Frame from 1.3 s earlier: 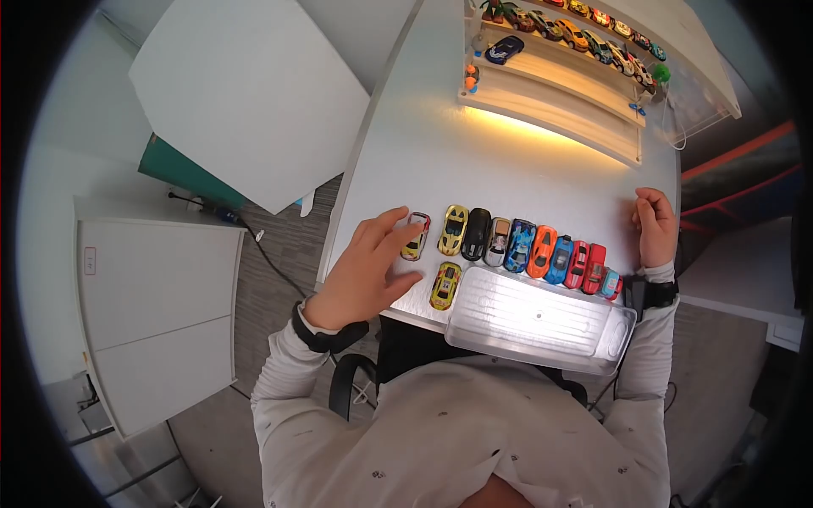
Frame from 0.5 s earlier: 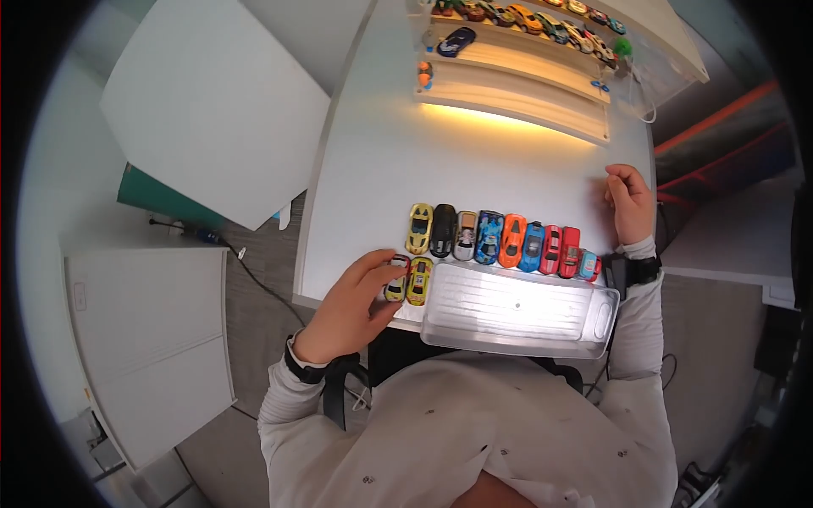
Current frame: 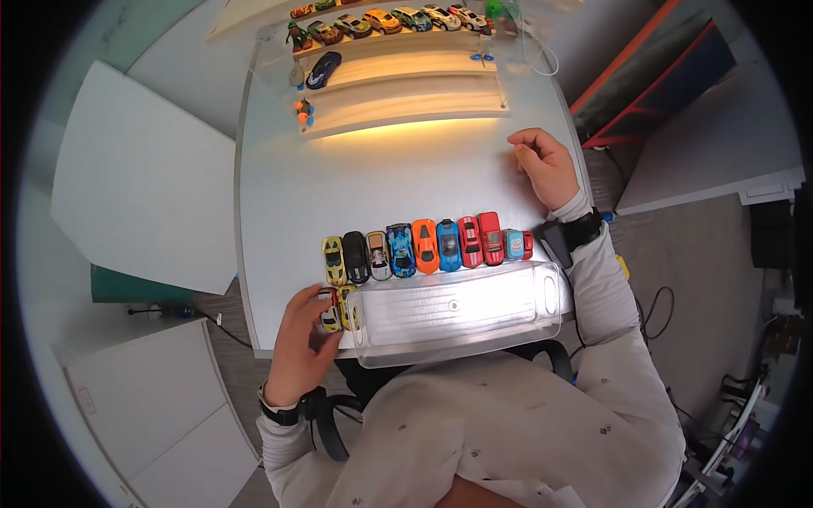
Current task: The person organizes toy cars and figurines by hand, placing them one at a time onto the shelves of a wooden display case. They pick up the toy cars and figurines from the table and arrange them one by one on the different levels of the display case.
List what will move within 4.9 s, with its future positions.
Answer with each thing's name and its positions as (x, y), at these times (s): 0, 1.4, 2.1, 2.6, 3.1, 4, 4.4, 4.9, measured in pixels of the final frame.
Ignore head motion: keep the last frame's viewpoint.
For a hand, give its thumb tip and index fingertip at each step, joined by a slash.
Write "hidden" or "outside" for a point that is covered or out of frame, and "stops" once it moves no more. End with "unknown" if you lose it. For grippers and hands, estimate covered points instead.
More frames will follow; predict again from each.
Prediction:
penguin figurine: (483, 55) (483, 55) (483, 55) (483, 55) (483, 55) (490, 62) (490, 67) (511, 315)
left hand: (335, 336)/(328, 302) (336, 339)/(326, 299) (305, 268)/(294, 220) (454, 72)/(448, 48) (489, 48)/(496, 31) (484, 54)/(494, 46) (483, 62)/(494, 53) (500, 317)/(521, 303)

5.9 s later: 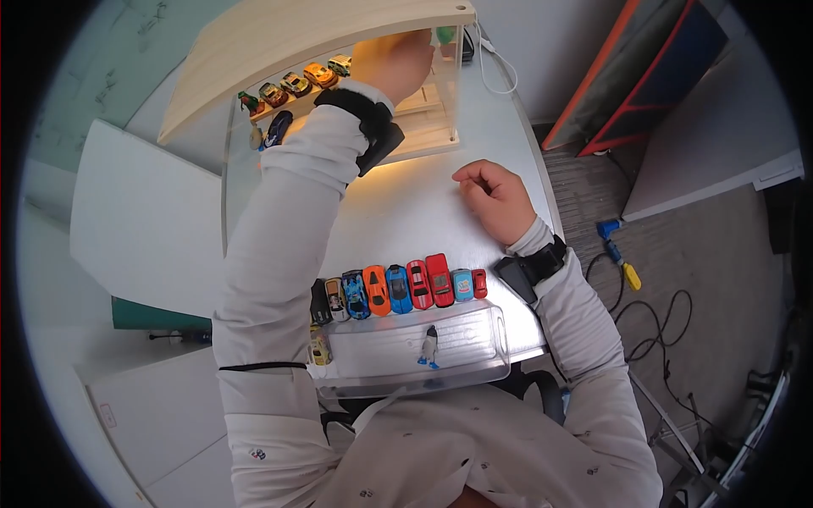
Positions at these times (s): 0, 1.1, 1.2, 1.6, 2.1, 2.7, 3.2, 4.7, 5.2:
green and brown humanoid figurine: (250, 103) (250, 103) (250, 103) (250, 103) hidden hidden (407, 361) stops
gray shark figurine: (255, 137) (255, 137) (255, 137) (255, 137) (255, 137) (255, 137) (255, 137) hidden (387, 358)
left hand: (428, 45)/(422, 19) (375, 366)/(383, 346) (376, 373)/(386, 353) (277, 219)/(271, 199) (253, 107)/(254, 101) (232, 142)/(238, 134) (371, 376)/(381, 357) (251, 154)/(254, 144) (346, 381)/(345, 374)

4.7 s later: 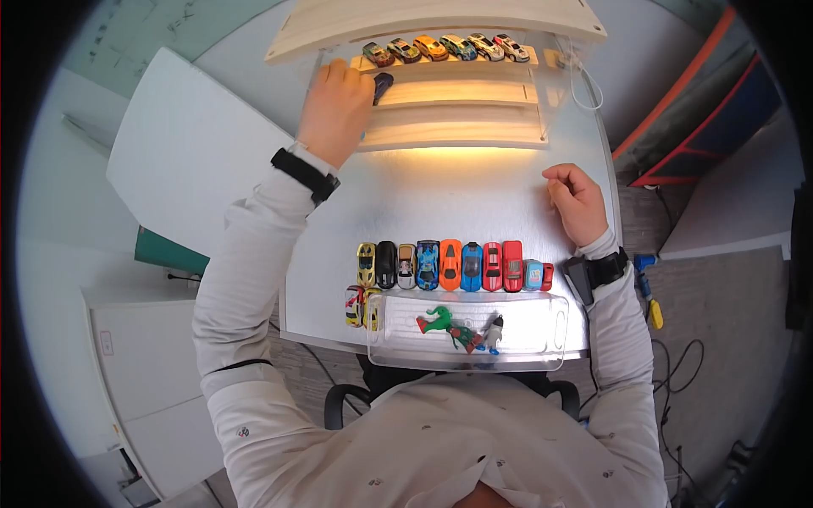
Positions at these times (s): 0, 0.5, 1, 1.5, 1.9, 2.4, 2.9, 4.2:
gray shark figurine: hidden (448, 333) (426, 342) stops
orange fish figurine: (358, 127) (358, 127) (358, 127) (398, 212) (438, 297) (410, 319) stops
dark blue toy car: (381, 86) (381, 86) (381, 86) (381, 86) (381, 86) (381, 86) (381, 86) (332, 255)
left hand: (352, 104)/(359, 94) (415, 345)/(423, 337) (365, 175)/(370, 165) (361, 134)/(364, 128) (407, 302)/(420, 294) (363, 284)/(361, 275) (356, 150)/(362, 125) (329, 282)/(340, 260)

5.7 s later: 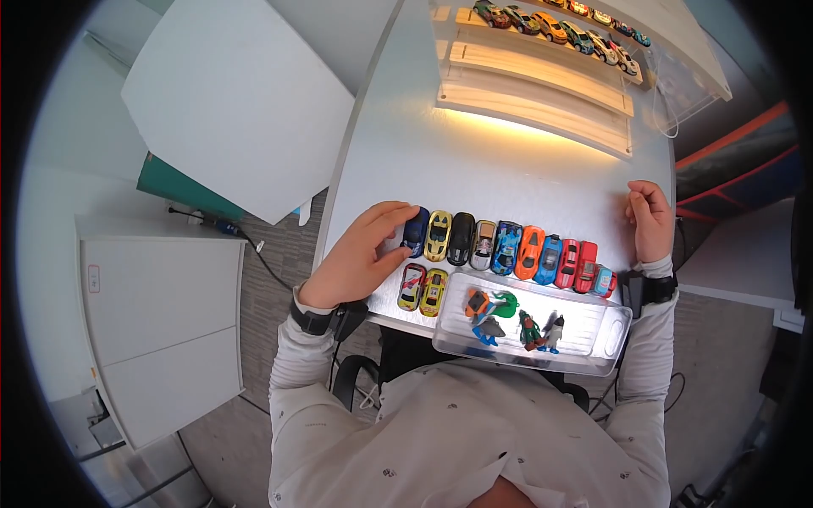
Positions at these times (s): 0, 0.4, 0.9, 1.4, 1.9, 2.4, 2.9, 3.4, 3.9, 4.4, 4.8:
white and pink toy car: (622, 58) (622, 58) (622, 58) (622, 58) (622, 58) (622, 58) (623, 90) (621, 136) (387, 231) (398, 229) (400, 229)
left hand: (404, 255)/(417, 211) (405, 254)/(418, 212) (406, 257)/(421, 213) (408, 257)/(424, 213) (407, 248)/(420, 203) (593, 126)/(602, 101) (626, 72)/(635, 68) (600, 128)/(622, 127) (374, 258)/(382, 235) (388, 256)/(390, 241) (391, 258)/(394, 244)

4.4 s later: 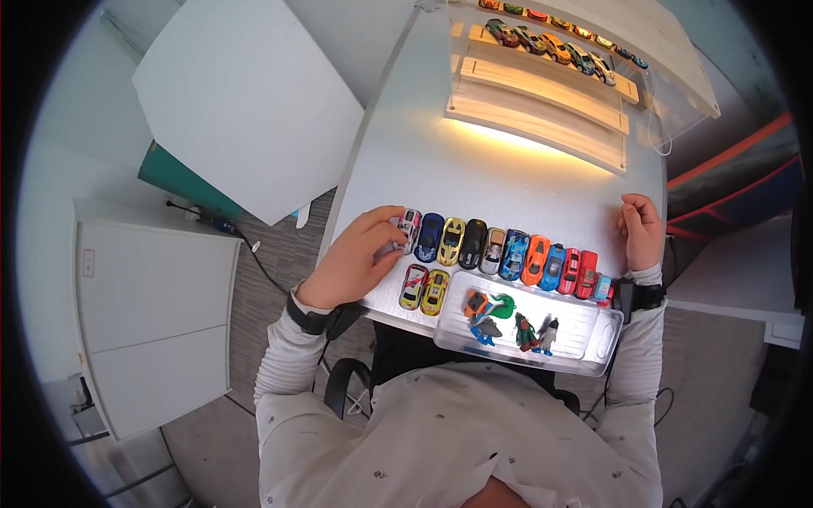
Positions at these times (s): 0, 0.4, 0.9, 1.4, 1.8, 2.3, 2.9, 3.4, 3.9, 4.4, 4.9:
white and black toy car: (601, 69) (601, 69) (601, 69) (548, 94) (491, 124) (409, 174) (384, 229) stops
left hand: (398, 256)/(401, 242) (401, 258)/(404, 245) (429, 215)/(444, 194) (603, 89)/(620, 80) (607, 91)/(622, 88) (399, 190)/(413, 169) (377, 258)/(378, 245) (383, 254)/(384, 244) (385, 249)/(388, 238) (563, 121)/(585, 100) (583, 79)/(596, 77)

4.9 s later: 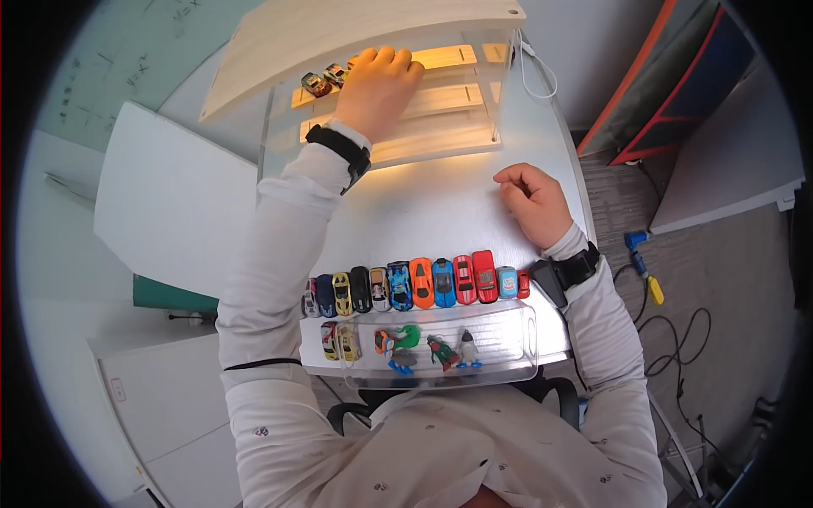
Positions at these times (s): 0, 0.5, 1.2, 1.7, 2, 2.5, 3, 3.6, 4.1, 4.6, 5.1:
white and black toy car: (297, 303) (297, 303) (297, 303) (297, 303) (297, 303) (297, 303) (296, 301) (306, 341) (313, 339) stops
teal patterned toy car: hidden hidden hidden (273, 295) (274, 304) (278, 307) (282, 310) (290, 349) (295, 343) stops
left hand: (395, 84)/(407, 73) (399, 80)/(405, 72) (397, 129)/(407, 112) (269, 316)/(265, 298) (280, 333)/(275, 315) (295, 329)/(273, 298) (296, 325)/(285, 284) (302, 364)/(296, 325) (313, 363)/(302, 325) stops

